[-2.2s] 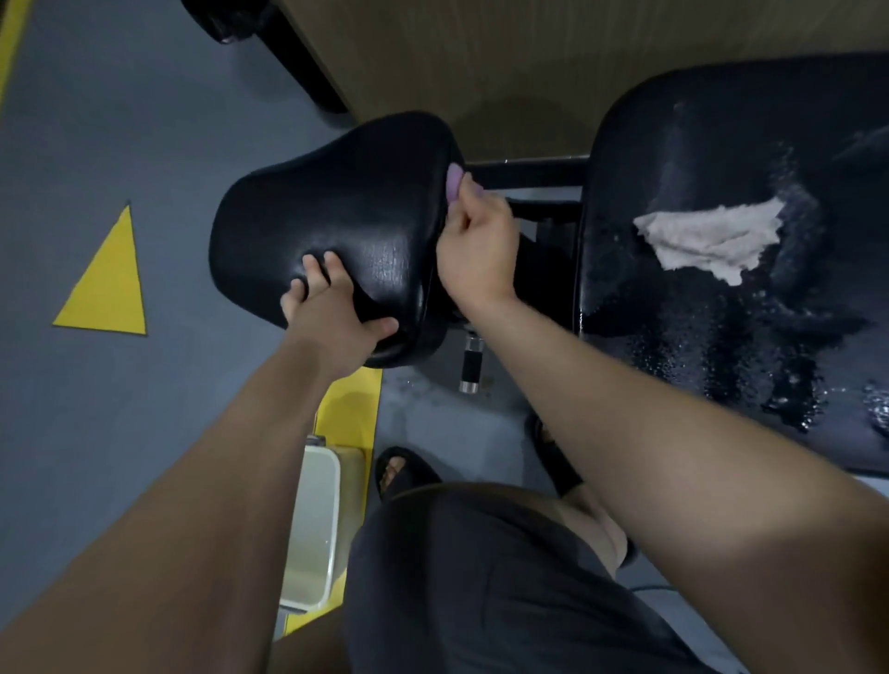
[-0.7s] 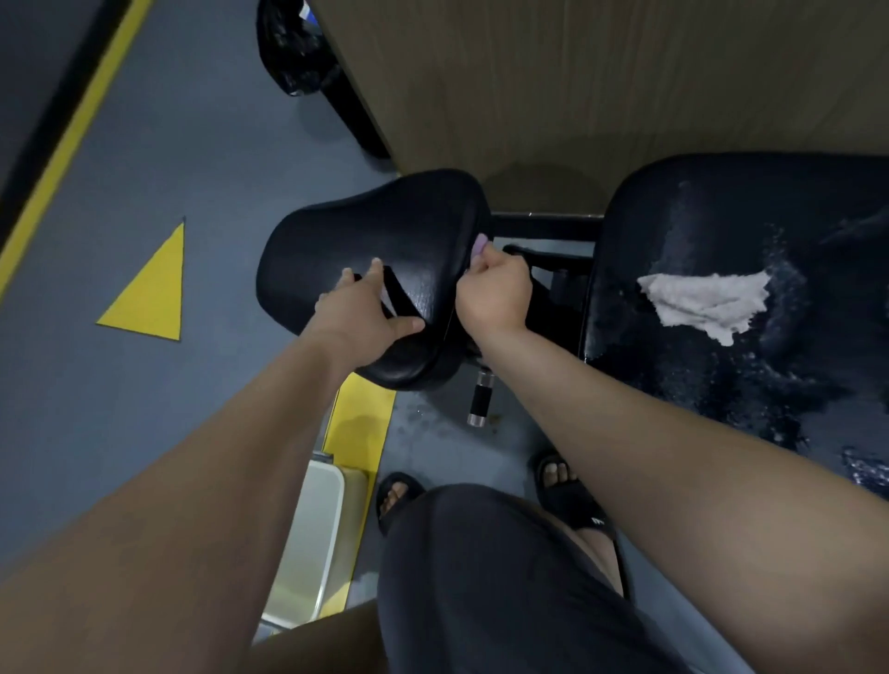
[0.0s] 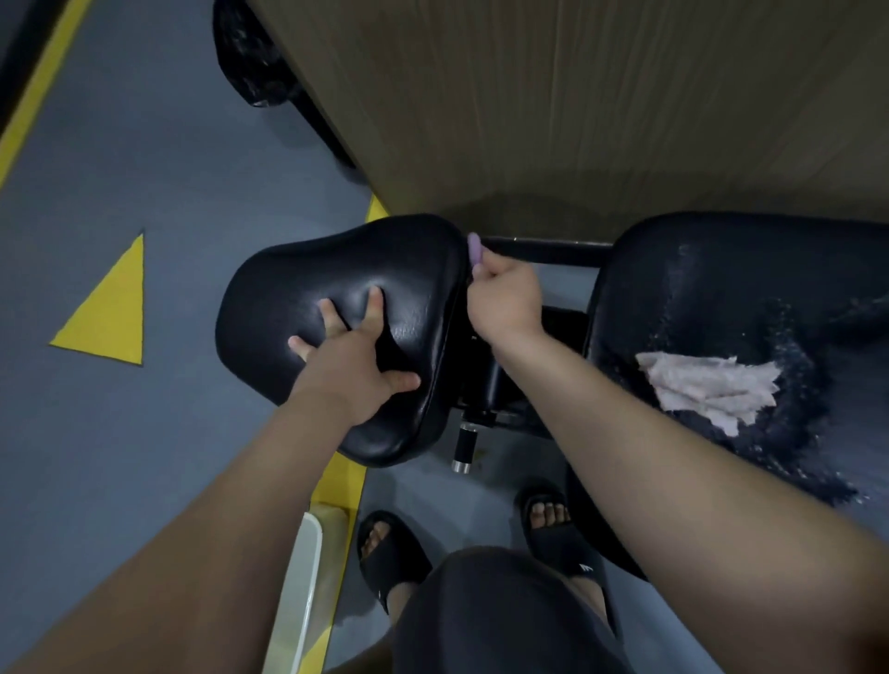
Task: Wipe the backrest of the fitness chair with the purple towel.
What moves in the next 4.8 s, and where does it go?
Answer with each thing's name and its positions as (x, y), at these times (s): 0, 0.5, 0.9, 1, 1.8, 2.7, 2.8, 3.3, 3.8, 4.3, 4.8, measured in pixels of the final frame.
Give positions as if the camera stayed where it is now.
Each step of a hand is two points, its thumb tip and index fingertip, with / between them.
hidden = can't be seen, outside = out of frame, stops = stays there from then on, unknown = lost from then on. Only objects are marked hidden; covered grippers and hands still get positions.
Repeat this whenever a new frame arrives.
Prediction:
purple towel: (475, 249) (453, 222) (393, 212) (403, 211) hidden (425, 257) (392, 275) (389, 249) (326, 281) (317, 347) (363, 419)
left hand: (414, 372)/(371, 284) (414, 369)/(371, 279) (416, 372)/(371, 278) (414, 372)/(371, 278) (417, 372)/(373, 274) (361, 412)/(358, 377) (341, 446)/(350, 434) (331, 446)/(341, 429) (339, 454)/(332, 405) (315, 472)/(334, 443) (272, 479)/(286, 457)
right hand: (475, 263)/(463, 246) (468, 243)/(446, 225) (384, 208)/(381, 209) (390, 207)/(389, 207) (364, 237)/(388, 247) (393, 272)/(432, 310) (388, 311)/(394, 328) (380, 277)/(387, 276) (303, 307)/(297, 318) (306, 365)/(280, 365) (362, 439)/(325, 445)

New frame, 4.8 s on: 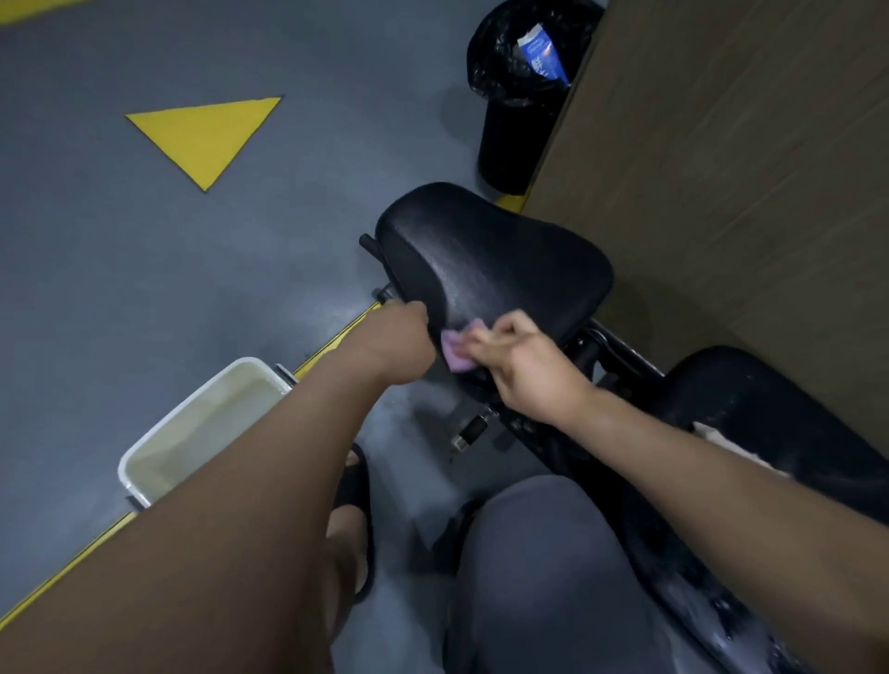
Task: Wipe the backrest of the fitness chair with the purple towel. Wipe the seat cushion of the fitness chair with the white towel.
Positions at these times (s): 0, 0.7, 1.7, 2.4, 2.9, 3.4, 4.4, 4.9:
purple towel: (458, 349) (534, 317) stops
white towel: (731, 445) (731, 445) (662, 425) (687, 467) (645, 469) (563, 438) (591, 430) (590, 446)
left hand: (410, 338)/(419, 331) (533, 387)/(539, 349) (716, 456)/(710, 443) (860, 531)/(819, 527) (843, 532)/(780, 514) (636, 474)/(627, 454) (703, 505)/(708, 460) (705, 526)/(708, 475)
right hand: (491, 354)/(457, 342) (646, 412)/(627, 389) (765, 476)/(758, 467) (852, 564)/(850, 563) (828, 539)/(816, 554) (795, 567)/(778, 557) (788, 611)/(797, 547) (782, 608)/(800, 544)

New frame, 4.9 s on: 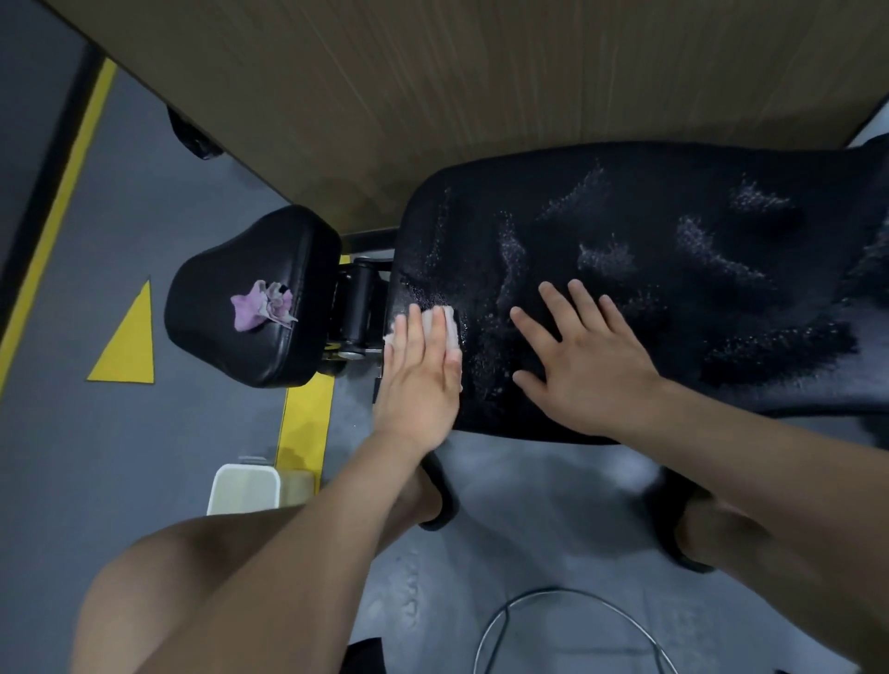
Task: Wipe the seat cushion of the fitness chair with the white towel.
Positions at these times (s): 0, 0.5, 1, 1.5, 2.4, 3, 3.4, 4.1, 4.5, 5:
white towel: (424, 338) (430, 322) (440, 305) (435, 284) (441, 196) (457, 189) (471, 169) (482, 213) (487, 194) (506, 178)
left hand: (447, 346)/(432, 304) (450, 328)/(442, 286) (450, 310)/(425, 269) (453, 289)/(440, 249) (443, 198)/(426, 172) (457, 194)/(445, 162) (467, 167)/(467, 149) (490, 228)/(488, 186) (501, 208)/(493, 167) (520, 191)/(515, 153)
right hand: (515, 363)/(518, 297) (516, 364)/(518, 294) (521, 359)/(523, 294) (519, 361)/(521, 289) (523, 358)/(530, 282) (519, 357)/(528, 279) (526, 339)/(530, 259) (543, 315)/(562, 239) (545, 321)/(566, 247) (547, 321)/(565, 248)

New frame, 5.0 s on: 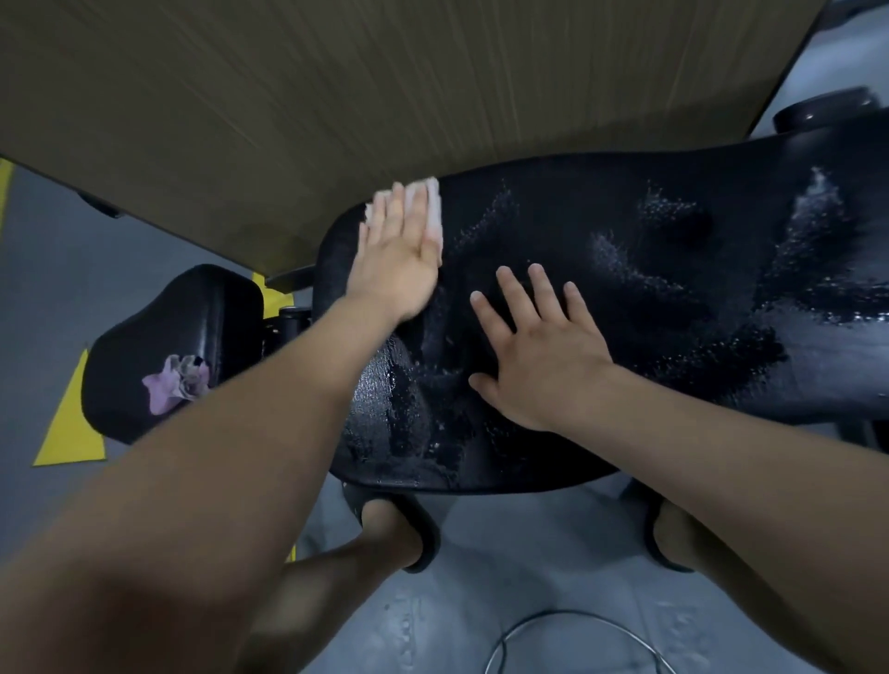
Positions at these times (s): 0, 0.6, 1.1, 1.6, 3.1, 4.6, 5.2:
white towel: (411, 214) (416, 270) (404, 317) (399, 369) (372, 429) (418, 304) (422, 263)
left hand: (427, 226)/(417, 185) (430, 281)/(421, 235) (422, 335)/(402, 284) (419, 391)/(404, 338) (397, 442)/(374, 391) (441, 323)/(421, 273) (442, 279)/(430, 230)
right hand: (471, 366)/(479, 284) (474, 369)/(480, 286) (474, 371)/(481, 288) (469, 384)/(481, 295) (475, 425)/(483, 336) (489, 412)/(485, 321) (485, 407)/(495, 293)

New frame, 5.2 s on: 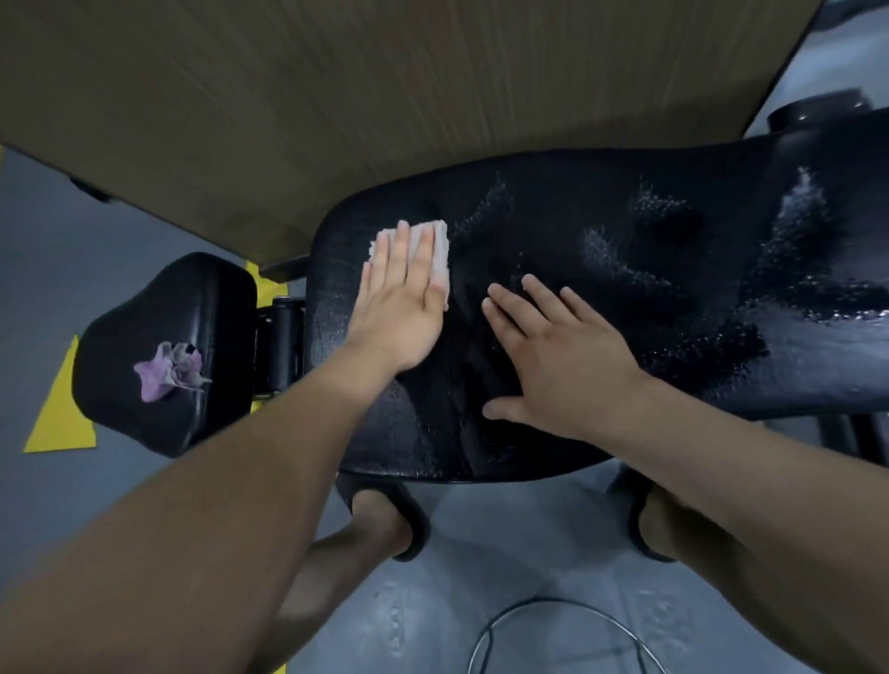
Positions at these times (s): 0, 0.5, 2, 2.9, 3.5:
white towel: (414, 254) (431, 268) (383, 400) (314, 287) (306, 378)
left hand: (433, 270)/(422, 222) (447, 283)/(441, 235) (406, 416)/(384, 365) (292, 308)/(287, 288) (318, 381)/(306, 353)
right hand: (474, 398)/(486, 285) (478, 396)/(486, 285) (482, 423)/(484, 342) (452, 407)/(476, 344) (454, 406)/(476, 343)

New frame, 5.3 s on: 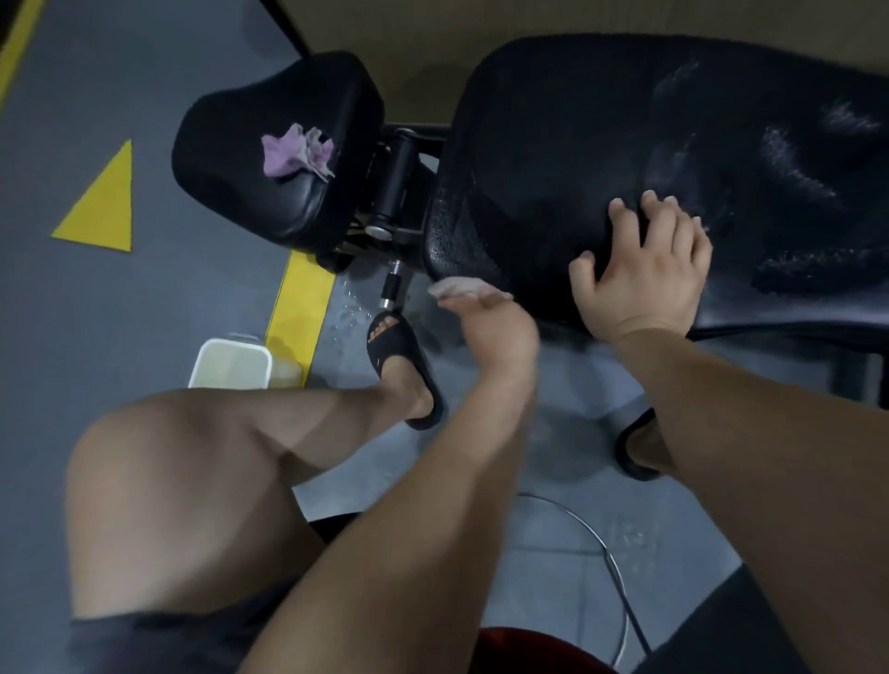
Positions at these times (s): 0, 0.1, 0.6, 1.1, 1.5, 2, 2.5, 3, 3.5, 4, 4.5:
white towel: (467, 289) (435, 274) (433, 268) (476, 265) (485, 240) (500, 151) (523, 60) (474, 106) (512, 40) (542, 44) (595, 41)
left hand: (480, 296)/(458, 295) (455, 279)/(438, 282) (449, 265)/(442, 266) (489, 293)/(478, 242) (502, 259)/(490, 208) (514, 174)/(502, 124) (536, 85)/(526, 39) (484, 119)/(453, 91) (520, 48)/(532, 55) (546, 23)/(546, 51) (602, 21)/(587, 57)
right hand: (594, 250)/(631, 201) (594, 249)/(631, 201) (595, 249)/(632, 200) (598, 249)/(633, 201) (598, 249)/(633, 201) (625, 219)/(662, 180) (627, 214)/(663, 173) (627, 213)/(664, 172) (633, 213)/(669, 171) stops

